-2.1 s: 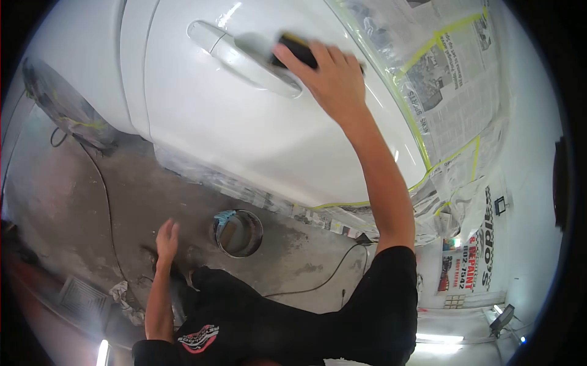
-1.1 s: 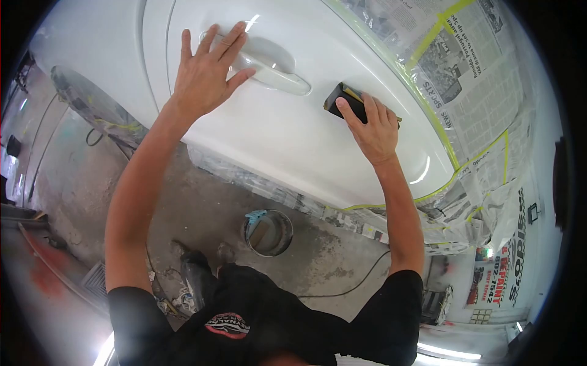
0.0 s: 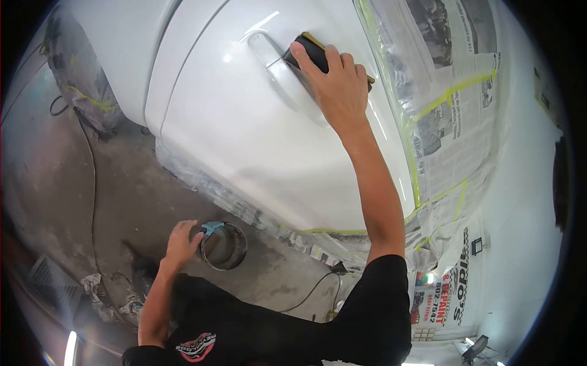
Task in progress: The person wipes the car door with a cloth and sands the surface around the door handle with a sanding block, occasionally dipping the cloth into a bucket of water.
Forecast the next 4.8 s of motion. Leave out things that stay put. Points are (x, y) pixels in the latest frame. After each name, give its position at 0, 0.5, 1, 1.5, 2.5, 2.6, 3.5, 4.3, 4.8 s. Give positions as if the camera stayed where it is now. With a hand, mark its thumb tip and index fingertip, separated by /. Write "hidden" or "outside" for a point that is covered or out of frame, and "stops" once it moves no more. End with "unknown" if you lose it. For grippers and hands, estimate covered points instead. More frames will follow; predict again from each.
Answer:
black and yellow sanding block with gray sandpaper: (326, 63) (322, 46) (345, 61) (359, 119) (317, 48) (321, 57) (293, 229) (226, 254) (232, 258)
left hand: (201, 236)/(196, 223) (172, 249)/(166, 239) (159, 254)/(153, 244) (167, 260)/(160, 250) (156, 263)/(150, 254) (155, 264)/(148, 255) (134, 315)/(135, 317) (152, 227)/(155, 220) (221, 264)/(217, 254)
right hand: (315, 62)/(293, 43) (320, 57)/(299, 37) (339, 73)/(325, 49) (352, 118)/(341, 99) (305, 47)/(290, 28) (307, 52)/(290, 33) (288, 235)/(298, 220) (244, 248)/(222, 236) (246, 252)/(227, 245)

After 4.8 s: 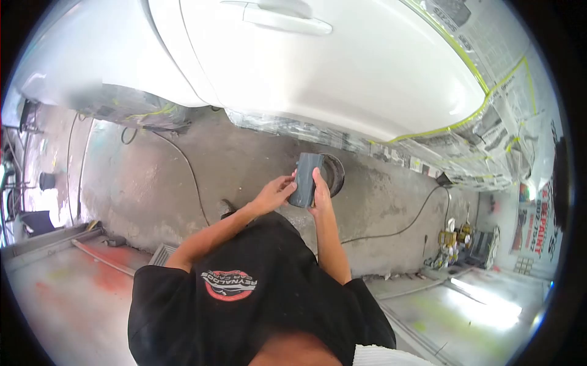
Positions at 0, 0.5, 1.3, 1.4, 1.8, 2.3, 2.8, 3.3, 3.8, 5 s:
black and yellow sanding block with gray sandpaper: (306, 179) (307, 172) (338, 176) (325, 175) (294, 179) (307, 174) (308, 168) (289, 166) (285, 162) (264, 71)
left hand: (295, 186)/(294, 180) (302, 186)/(296, 172) (331, 171)/(332, 177) (318, 165)/(326, 173) (284, 163)/(288, 163) (298, 176)/(302, 179) (302, 178)/(303, 177) (285, 178)/(287, 176) (284, 174)/(273, 157) (285, 156)/(279, 147)
right hand: (316, 170)/(300, 169) (317, 166)/(316, 160) (340, 175)/(343, 174) (327, 177)/(330, 176) (294, 170)/(290, 175) (308, 170)/(308, 175) (313, 168)/(307, 165) (298, 171)/(296, 174) (295, 164)/(291, 150) (281, 72)/(257, 60)

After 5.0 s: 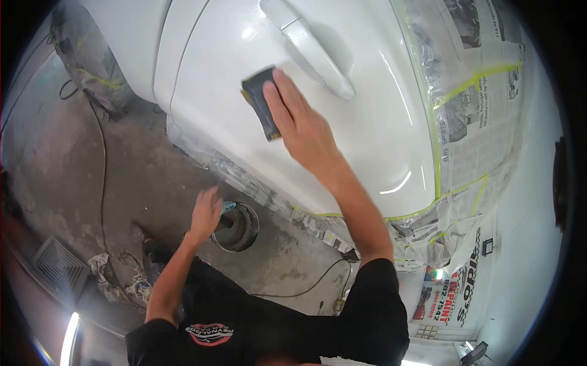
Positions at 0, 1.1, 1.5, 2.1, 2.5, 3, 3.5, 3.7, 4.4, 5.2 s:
black and yellow sanding block with gray sandpaper: (268, 102) (274, 66) (273, 66) (271, 63) (260, 55) (262, 51) (271, 55) (271, 56) (271, 46) (266, 55)
left hand: (219, 204)/(216, 191) (172, 273)/(168, 270) (171, 273)/(167, 270) (182, 265)/(178, 262) (181, 259)/(178, 257) (172, 271)/(169, 268) (173, 272)/(169, 270) (174, 272)/(170, 269) (175, 269)/(172, 267) (245, 79)/(255, 79)
right hand: (283, 115)/(271, 86) (289, 74)/(271, 50) (292, 71)/(274, 46) (289, 72)/(272, 45) (266, 68)/(259, 40) (260, 70)/(257, 46) (266, 74)/(260, 50) (268, 74)/(260, 52) (268, 64)/(261, 41) (265, 71)/(257, 49)

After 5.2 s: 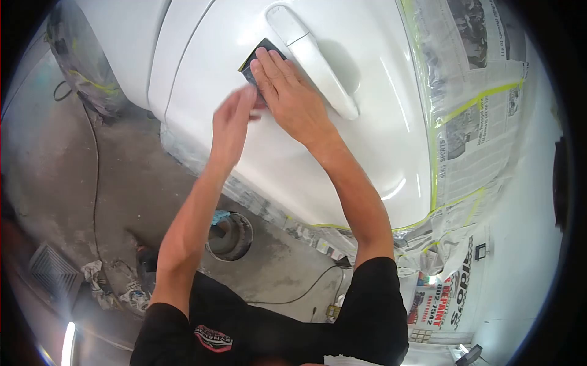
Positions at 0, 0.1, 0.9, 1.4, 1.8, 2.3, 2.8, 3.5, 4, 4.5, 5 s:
black and yellow sanding block with gray sandpaper: (269, 71) (268, 70) (263, 66) (246, 42) (256, 52) (253, 50) (247, 52) (161, 177) (145, 83) (248, 75) (250, 40)
left hand: (246, 97)/(256, 96) (252, 71)/(260, 82) (167, 277)/(165, 276) (157, 286)/(156, 286) (153, 289)/(153, 289) (156, 287)/(155, 288) (153, 281)/(153, 280) (143, 176)/(145, 173) (142, 62)/(165, 59) unknown
right hand: (267, 89)/(260, 65) (268, 90)/(259, 65) (250, 87)/(254, 56) (239, 75)/(246, 37) (245, 79)/(254, 40) (237, 75)/(248, 37) (233, 75)/(248, 38) (215, 149)/(172, 139) (163, 85)/(157, 77) (246, 58)/(267, 84) (246, 19)/(273, 37)

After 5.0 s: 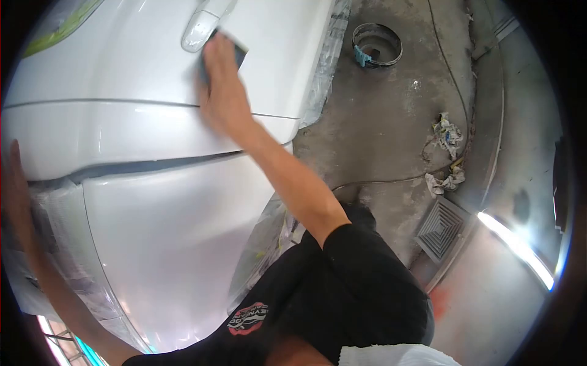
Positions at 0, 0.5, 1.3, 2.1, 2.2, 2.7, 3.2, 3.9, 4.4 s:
black and yellow sanding block with gray sandpaper: (223, 59) (232, 35) (226, 45) (219, 66) (229, 42) (220, 63) (224, 54) (211, 73) (217, 74)
right hand: (200, 78)/(212, 41) (220, 63)/(225, 25) (213, 62)/(216, 25) (212, 72)/(214, 39) (214, 67)/(217, 34) (215, 72)/(214, 39) (210, 72)/(210, 40) (196, 88)/(208, 48) (210, 85)/(209, 50)

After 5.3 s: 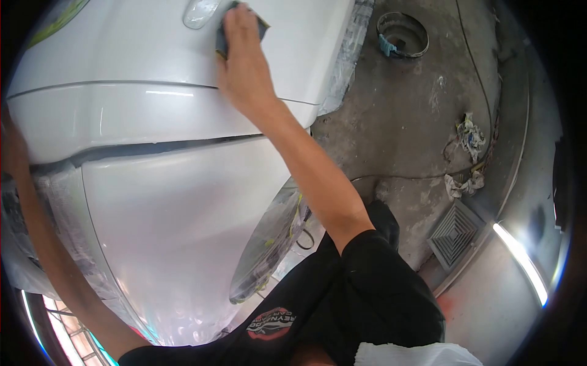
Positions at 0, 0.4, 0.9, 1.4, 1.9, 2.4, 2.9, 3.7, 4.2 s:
black and yellow sanding block with gray sandpaper: (241, 31) (229, 49) (284, 95) outside outside (426, 5) (414, 22) (402, 23) (392, 24)
right hand: (220, 64)/(229, 18) (222, 56)/(218, 22) (286, 91)/(273, 69) outside outside (429, 3)/(409, 3) (413, 23)/(407, 26) (405, 60)/(402, 61) (393, 22)/(384, 27)

